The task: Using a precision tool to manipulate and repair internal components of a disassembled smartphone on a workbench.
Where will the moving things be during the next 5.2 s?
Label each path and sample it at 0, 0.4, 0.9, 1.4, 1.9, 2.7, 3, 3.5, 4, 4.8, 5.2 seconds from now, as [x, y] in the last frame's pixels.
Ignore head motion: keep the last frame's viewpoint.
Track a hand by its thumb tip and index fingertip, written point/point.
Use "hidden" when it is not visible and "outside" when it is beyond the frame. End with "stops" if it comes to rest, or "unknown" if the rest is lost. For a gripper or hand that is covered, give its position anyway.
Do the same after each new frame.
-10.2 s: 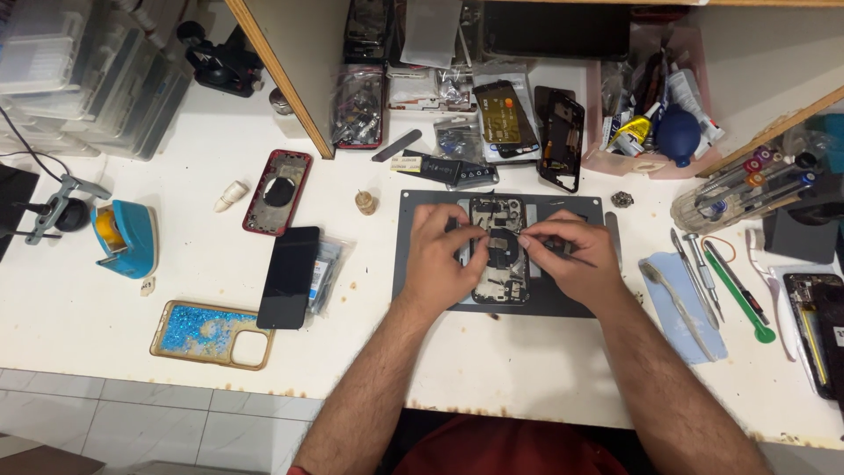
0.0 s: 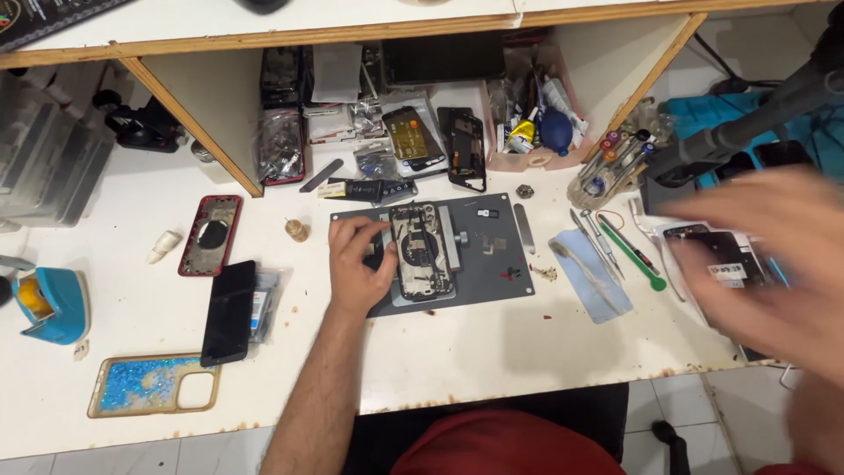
black precision tweezers: hidden hidden hidden hidden [428, 231] [447, 226] [458, 230] [499, 224] [477, 236] [472, 239] [471, 241]
left hand: [390, 242]/[388, 226] [392, 247]/[397, 232] [394, 249]/[402, 239] [404, 253]/[404, 242] [407, 254]/[404, 247] [409, 253]/[406, 251] [408, 247]/[408, 248] [408, 251]/[406, 249] [405, 250]/[403, 235] [410, 256]/[408, 252] [408, 251]/[405, 243]
right hand: [626, 245]/[626, 213] [602, 244]/[600, 252] [574, 267]/[575, 265] [556, 245]/[557, 233] [424, 239]/[426, 223] [446, 216]/[440, 197] [463, 213]/[455, 199] [465, 205]/[455, 201] [444, 232]/[445, 220] [445, 239]/[443, 228] [443, 240]/[442, 228]

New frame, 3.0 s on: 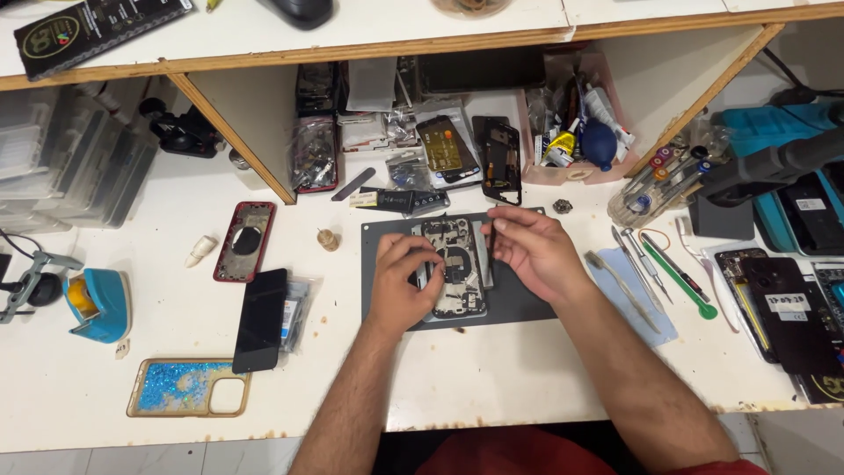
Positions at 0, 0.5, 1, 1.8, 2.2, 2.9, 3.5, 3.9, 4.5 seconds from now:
black precision tweezers: [492, 245] [536, 241] [512, 252] [507, 255] [505, 257] [507, 266] [496, 267] [495, 263] [506, 259]
left hand: [441, 263]/[441, 263] [440, 266]/[438, 264] [438, 265]/[435, 250] [442, 271]/[440, 267] [441, 266]/[437, 258] [450, 279]/[443, 266] [443, 273]/[443, 270] [451, 272]/[448, 267] [450, 263]/[451, 265]
right hand: [498, 229]/[490, 213] [500, 220]/[490, 216] [477, 247]/[479, 234] [477, 254]/[476, 243] [476, 254]/[475, 243] [474, 252]/[463, 247] [471, 270]/[467, 263] [468, 269]/[467, 263] [469, 263]/[477, 260]

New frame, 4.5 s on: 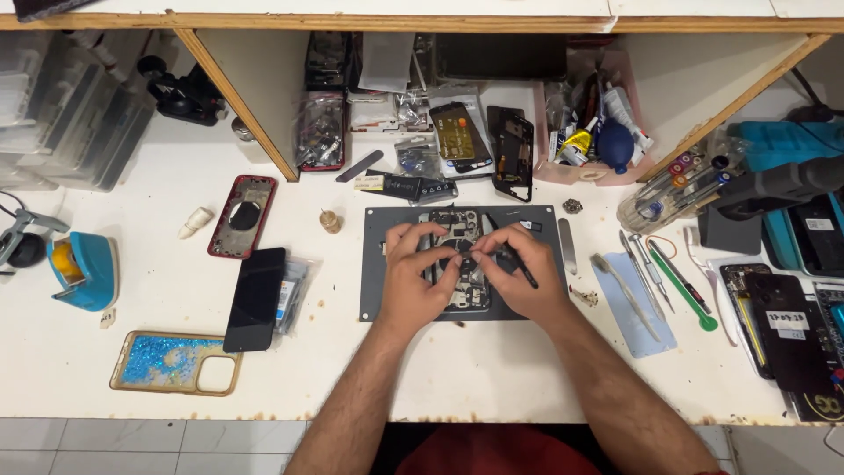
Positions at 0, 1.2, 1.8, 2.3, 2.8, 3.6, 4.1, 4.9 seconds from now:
black precision tweezers: [514, 256] [517, 273] [535, 262] [553, 230] [543, 237] [513, 241] [493, 241] [496, 226]
small silver metal plate: hidden [467, 249] hidden hidden [482, 218] [399, 251] [400, 255] [390, 251]
left hand: [457, 256]/[458, 258] [457, 253]/[459, 249] [431, 245]/[437, 242] [430, 252]/[436, 251] [430, 248]/[440, 250] [386, 247]/[387, 243] [390, 241]/[387, 239] [402, 239]/[402, 239]
right hand: [476, 257]/[485, 255] [478, 255]/[479, 262] [487, 241]/[501, 247] [501, 207]/[520, 227] [491, 225]/[512, 242] [478, 240]/[494, 241] [472, 243]/[477, 246] [469, 233]/[479, 232]

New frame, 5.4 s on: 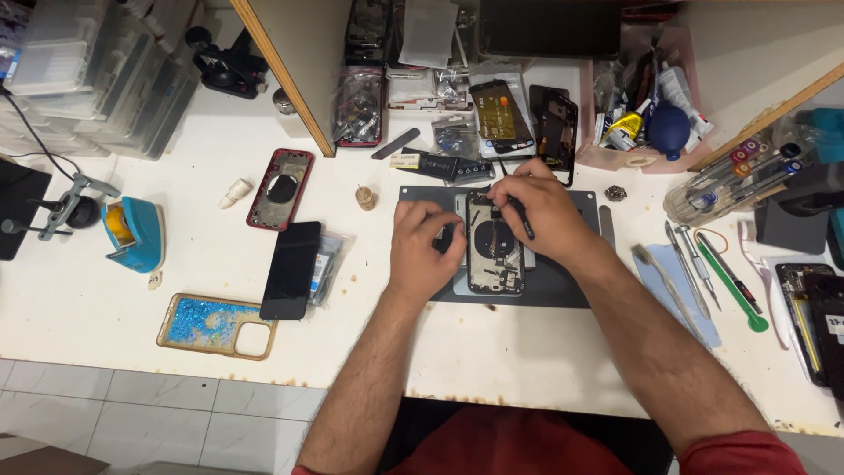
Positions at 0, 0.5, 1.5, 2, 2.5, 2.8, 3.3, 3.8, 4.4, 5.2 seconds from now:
black precision tweezers: [517, 202] [544, 198] [535, 208] [534, 207] [508, 225] [505, 221] [506, 219] [548, 215] [528, 226] [555, 225]
left hand: [459, 222]/[459, 221] [472, 231]/[470, 214] [469, 232]/[476, 211] [449, 230]/[461, 211] [451, 231]/[466, 226] stops
right hand: [501, 205]/[504, 209] [521, 197]/[520, 200] [523, 215]/[518, 212] [522, 217]/[518, 213] [491, 227]/[492, 225] [487, 222]/[488, 221] [483, 213]/[488, 212] [511, 208]/[503, 196] [501, 224]/[500, 213] [523, 219]/[521, 208]

